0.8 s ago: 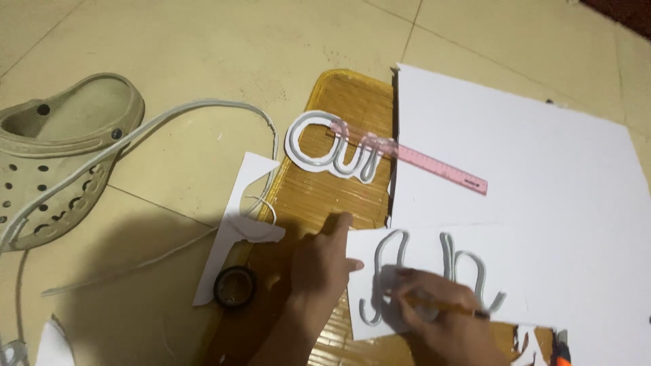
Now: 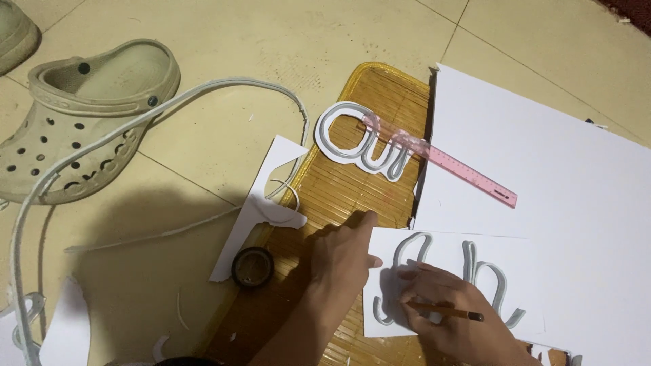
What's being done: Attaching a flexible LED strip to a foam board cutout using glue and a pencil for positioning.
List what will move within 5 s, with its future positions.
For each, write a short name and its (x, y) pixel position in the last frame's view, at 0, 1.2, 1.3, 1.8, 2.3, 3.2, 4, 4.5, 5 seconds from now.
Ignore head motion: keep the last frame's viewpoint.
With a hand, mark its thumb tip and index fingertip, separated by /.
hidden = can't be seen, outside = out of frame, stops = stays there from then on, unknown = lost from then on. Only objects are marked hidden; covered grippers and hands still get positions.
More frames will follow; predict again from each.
orange pencil with black end: (445, 310) (445, 304) (444, 303) (445, 302) (443, 297) (444, 293) (446, 287) (448, 282) (450, 282)
left hand: (372, 259)/(369, 219) (367, 228)/(371, 228) (367, 215)/(371, 234) (368, 226)/(371, 237) (368, 244)/(370, 224) (364, 245)/(370, 234) (368, 261)/(370, 228) (365, 246)/(371, 229) (364, 260)/(369, 226)
right hand: (407, 321)/(402, 312) (403, 313)/(403, 302) (405, 312)/(402, 298) (401, 312)/(402, 299) (405, 306)/(403, 291) (406, 302)/(403, 286) (407, 295)/(405, 281) (406, 289)/(406, 274) (408, 287)/(407, 274)

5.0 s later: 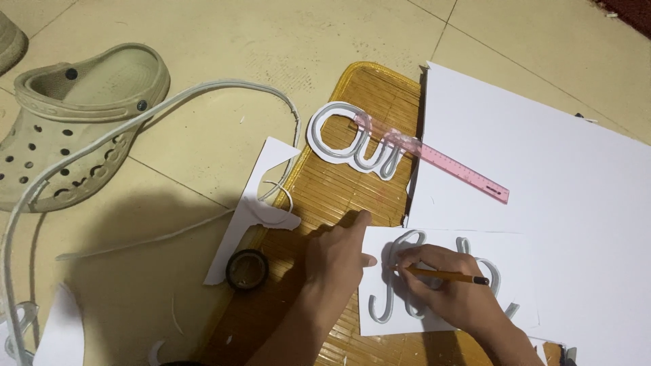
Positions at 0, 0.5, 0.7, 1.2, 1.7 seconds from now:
orange pencil with black end: (445, 274) (442, 268) (445, 268) (438, 263) (440, 260)
right hand: (403, 281)/(402, 268) (402, 273)/(402, 260) (403, 274)/(401, 261) (400, 266)/(401, 256) (404, 266)/(403, 257)

